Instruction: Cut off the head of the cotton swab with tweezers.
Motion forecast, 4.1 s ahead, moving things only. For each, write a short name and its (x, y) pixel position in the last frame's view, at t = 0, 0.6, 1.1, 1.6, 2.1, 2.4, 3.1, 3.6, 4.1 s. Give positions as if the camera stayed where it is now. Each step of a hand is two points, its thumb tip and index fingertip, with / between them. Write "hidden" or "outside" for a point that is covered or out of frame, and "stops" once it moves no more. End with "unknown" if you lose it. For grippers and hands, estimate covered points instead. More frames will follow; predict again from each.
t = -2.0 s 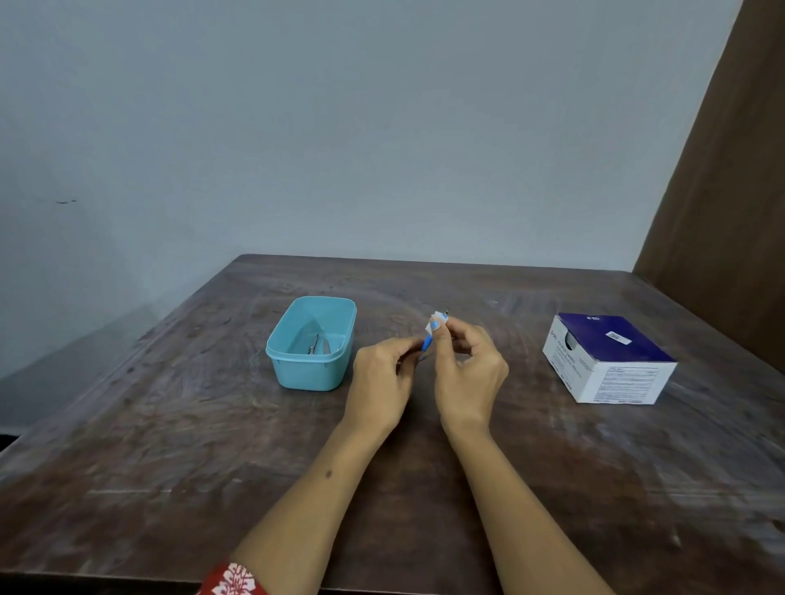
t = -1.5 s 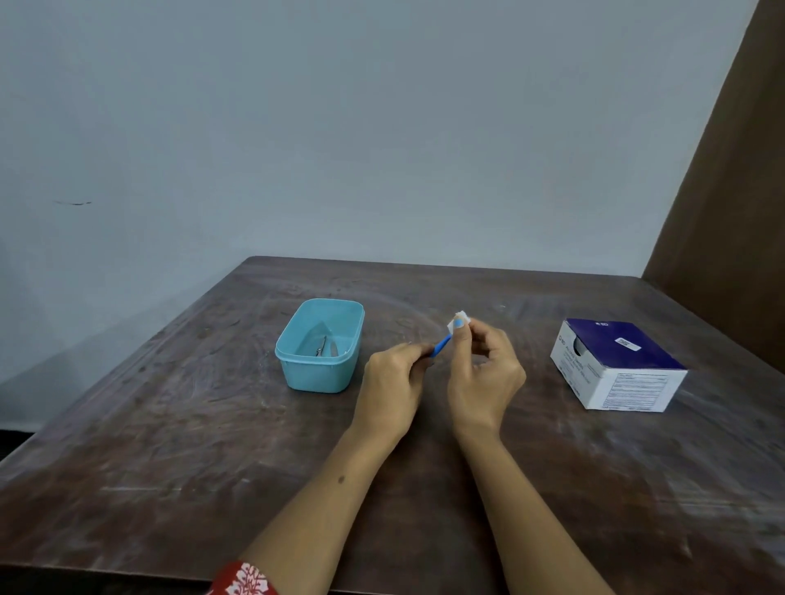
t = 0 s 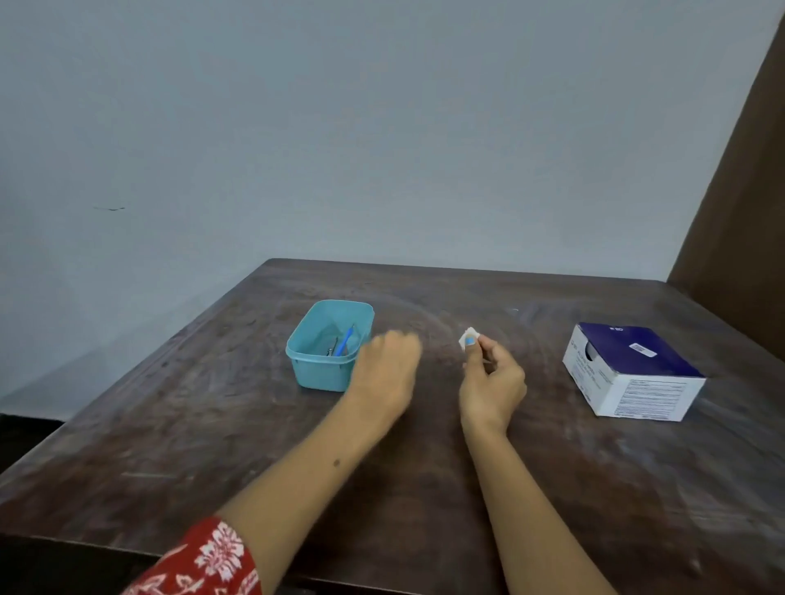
small white alcohol wipe: (469, 337) (450, 343) (436, 340) (435, 340) (444, 334) (447, 332) (442, 331) (446, 331) (451, 340)
dark metal tweezers: hidden (427, 349) (428, 333) (439, 344) (442, 353) (440, 355) (432, 334) (436, 337) (440, 339)
left hand: (392, 355)/(402, 349) (407, 364)/(414, 355) (422, 356)/(424, 345) (424, 372)/(434, 355) (430, 374)/(440, 359) (426, 375)/(438, 358) (424, 364)/(431, 347) (426, 365)/(435, 348) (427, 368)/(439, 350)
right hand: (475, 339)/(472, 333) (453, 346)/(453, 338) (438, 342)/(440, 336) (438, 342)/(440, 337) (446, 335)/(447, 333) (448, 335)/(448, 332) (447, 341)/(446, 326) (445, 330)/(439, 336) (456, 349)/(452, 332)

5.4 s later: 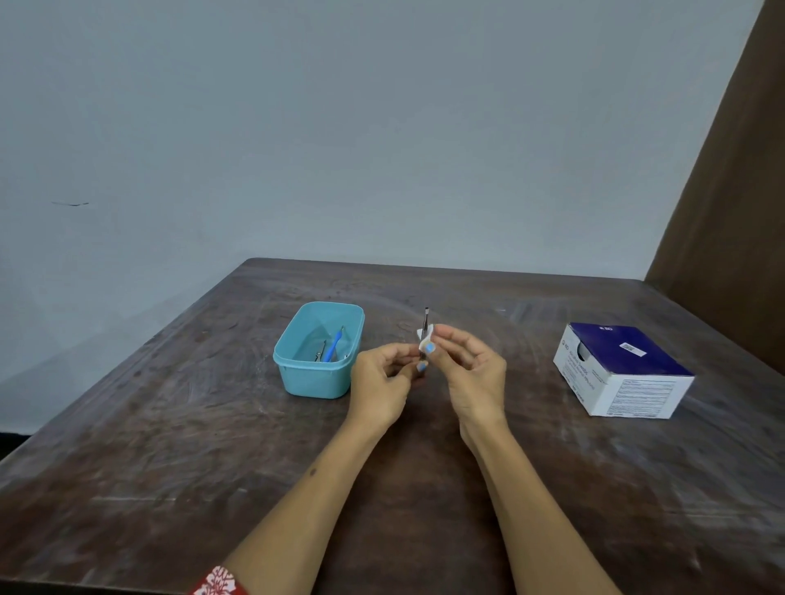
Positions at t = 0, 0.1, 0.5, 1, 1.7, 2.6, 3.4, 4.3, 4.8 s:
small white alcohol wipe: (426, 336) (427, 338) (432, 336) (427, 343) (427, 344) (427, 345) (450, 328) (422, 339) (419, 357)
dark metal tweezers: (424, 334) (427, 335) (432, 341) (428, 338) (429, 342) (430, 341) (445, 357) (422, 339) (413, 347)
left hand: (419, 366)/(426, 348) (420, 367)/(428, 348) (428, 369)/(434, 352) (423, 370)/(433, 355) (421, 371)/(432, 355) (423, 370)/(431, 355) (441, 379)/(446, 372) (417, 338)/(413, 322) (407, 336)/(406, 324)
right hand: (424, 346)/(432, 328) (423, 349)/(427, 331) (431, 339)/(431, 332) (427, 341)/(427, 339) (425, 342)/(425, 342) (425, 344)/(423, 345) (446, 328)/(447, 329) (422, 344)/(422, 340) (415, 363)/(416, 353)

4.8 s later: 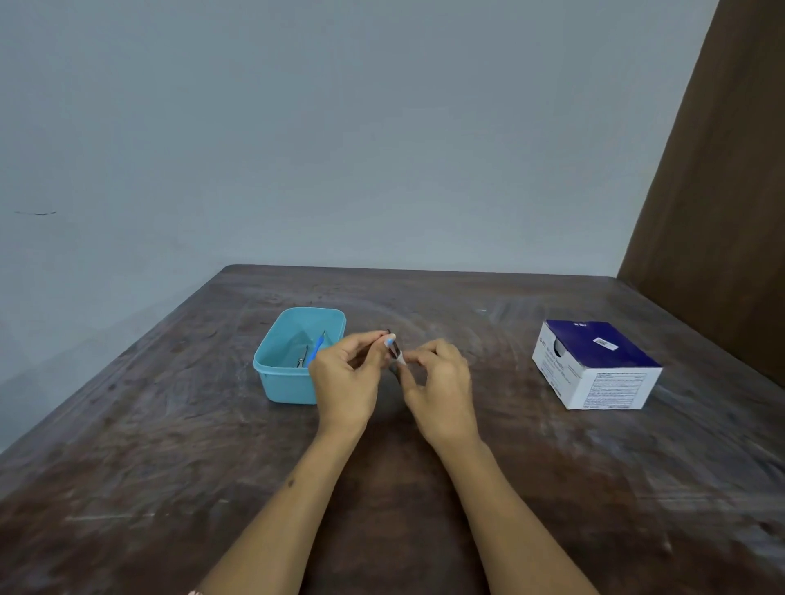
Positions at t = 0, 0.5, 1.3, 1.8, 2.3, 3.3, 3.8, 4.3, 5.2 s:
small white alcohol wipe: (400, 359) (400, 367) (399, 358) (396, 367) (397, 363) (406, 360) (408, 356) (504, 423) outside
dark metal tweezers: (394, 350) (391, 347) (394, 339) (393, 340) (393, 339) (309, 346) hidden hidden hidden
left hand: (387, 339)/(386, 327) (382, 335)/(378, 323) (394, 345)/(392, 335) (389, 341)/(387, 330) (390, 342)/(387, 330) (304, 332)/(298, 331) (288, 327)/(295, 325) (480, 422)/(492, 391) outside
right hand: (397, 365)/(397, 355) (399, 364)/(397, 359) (399, 363)/(395, 359) (398, 364)/(395, 361) (398, 364)/(394, 358) (409, 362)/(407, 357) (412, 358)/(412, 348) (509, 428)/(505, 418) outside

